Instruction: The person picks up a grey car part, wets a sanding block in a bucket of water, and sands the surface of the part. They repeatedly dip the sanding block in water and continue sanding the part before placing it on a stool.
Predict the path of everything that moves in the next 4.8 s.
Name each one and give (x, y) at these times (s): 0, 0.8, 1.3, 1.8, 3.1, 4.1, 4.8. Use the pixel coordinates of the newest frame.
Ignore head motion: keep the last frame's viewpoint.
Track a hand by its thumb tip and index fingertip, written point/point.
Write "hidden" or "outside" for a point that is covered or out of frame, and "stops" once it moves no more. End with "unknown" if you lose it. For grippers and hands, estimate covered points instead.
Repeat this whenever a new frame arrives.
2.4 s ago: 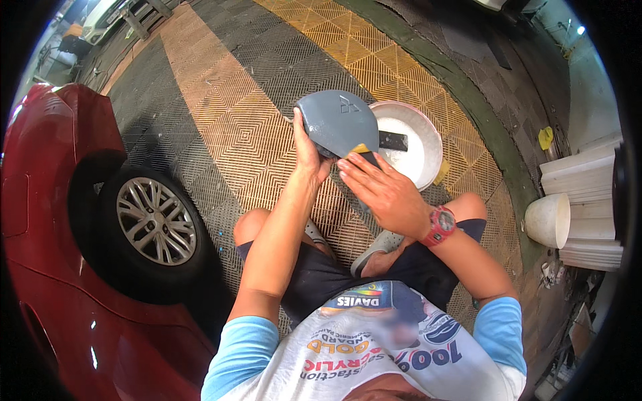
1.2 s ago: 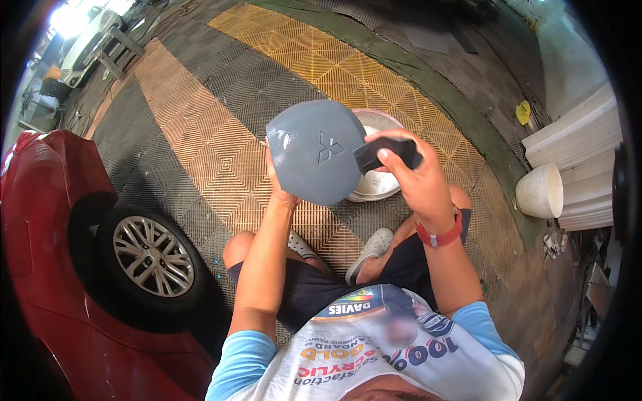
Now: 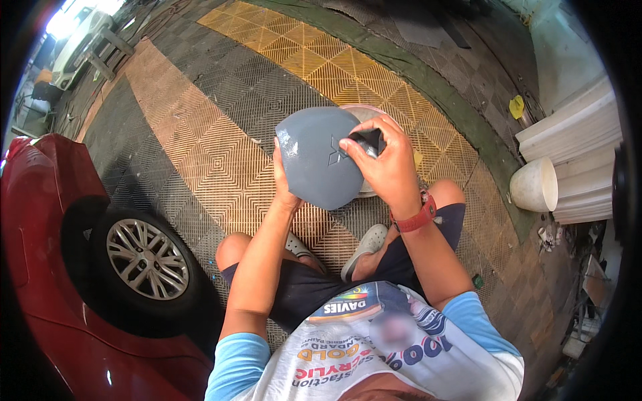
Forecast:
grey car part with embossed logo: (320, 157) (318, 154) (319, 154) (320, 157) (312, 159) (295, 140) (315, 156)
black sandpaper with yellow sanding pad: (366, 142) (371, 142) (361, 152) (369, 145) (338, 151) (327, 144) (362, 129)
left hand: (274, 139)/(311, 127) (272, 139)/(308, 126) (273, 141)/(308, 128) (273, 140)/(306, 126) (270, 141)/(304, 128) (257, 138)/(287, 123) (269, 140)/(301, 129)
right hand: (345, 143)/(357, 133) (349, 144)/(361, 135) (339, 156)/(351, 146) (348, 150)/(359, 140) (346, 159)/(320, 123) (347, 189)/(316, 162) (361, 132)/(349, 111)

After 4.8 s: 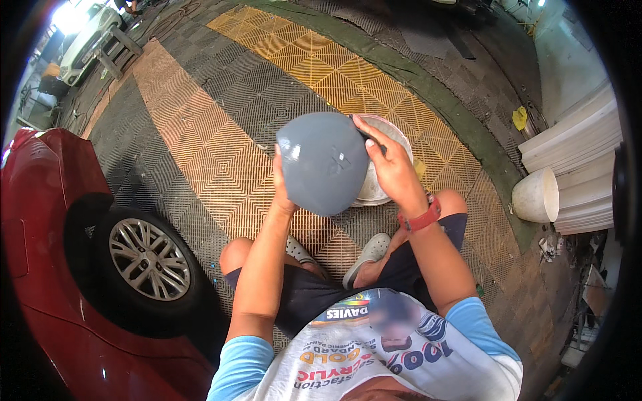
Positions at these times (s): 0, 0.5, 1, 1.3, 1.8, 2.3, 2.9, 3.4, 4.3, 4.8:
grey car part with embossed logo: (322, 163) (343, 176) (289, 144) (229, 149) (247, 165) (284, 159) (97, 65) (56, 53) (64, 39) (59, 49)
black sandpaper with yellow sanding pad: (369, 138) (351, 127) (337, 163) (417, 136) (357, 141) (358, 134) hidden hidden hidden hidden
left hand: (278, 147)/(309, 136) (305, 147)/(333, 150) (251, 143)/(274, 127) (205, 165)/(222, 143) (214, 182)/(232, 162) (245, 164)/(276, 158) (71, 109)/(114, 74) (43, 84)/(65, 58) (52, 58)/(65, 47) (52, 63)/(61, 54)
right hand: (368, 142)/(357, 120) (351, 138)/(326, 126) (361, 196)/(336, 181) (417, 145)/(410, 125) (373, 153)/(371, 129) (372, 172)/(369, 152) (449, 94)/(451, 90) (334, 84)/(347, 90) (139, 3)/(143, 2) (168, 16)/(177, 16)

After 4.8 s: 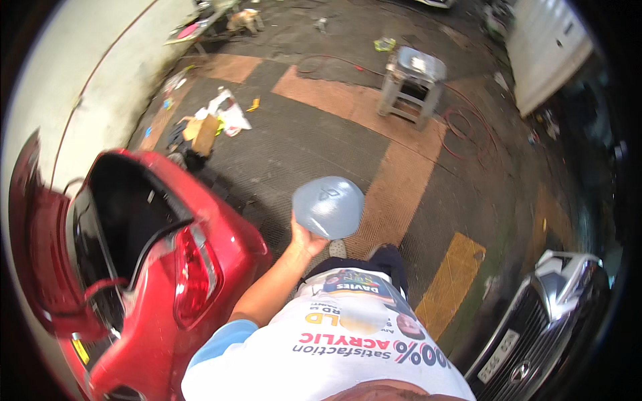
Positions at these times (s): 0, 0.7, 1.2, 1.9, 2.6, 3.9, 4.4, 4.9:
grey car part with embossed logo: (328, 208) (408, 88) (438, 54) (435, 52) (423, 58) (418, 55) stops
left hand: (298, 200)/(326, 194) (376, 90)/(389, 93) (411, 51)/(421, 57) (419, 45)/(424, 53) (412, 54)/(415, 68) (401, 65)/(399, 77) (454, 112)/(447, 115) (518, 15)/(514, 10)
right hand: (405, 317)/(408, 317) (467, 177)/(470, 179) (451, 229)/(449, 235) (498, 168)/(500, 178) (483, 197)/(483, 203) (501, 147)/(502, 150) (491, 125)/(490, 126) (484, 136)/(482, 135)

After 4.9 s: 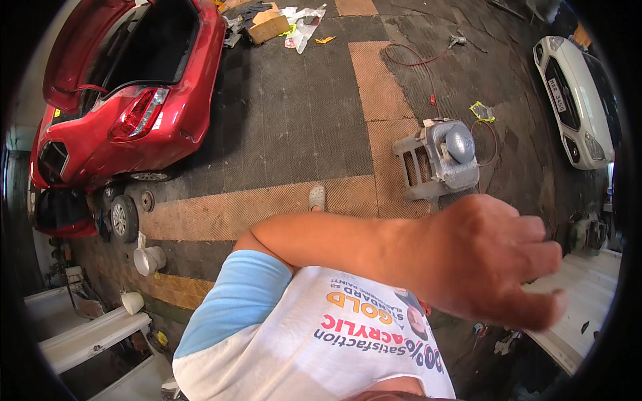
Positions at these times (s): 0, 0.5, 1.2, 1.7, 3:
left hand: (528, 298)/(534, 283) (206, 181)/(207, 133) outside outside outside
right hand: (409, 274)/(412, 271) (387, 214)/(392, 213) (349, 112)/(354, 114) (313, 17)/(318, 17) (262, 12)/(265, 11)

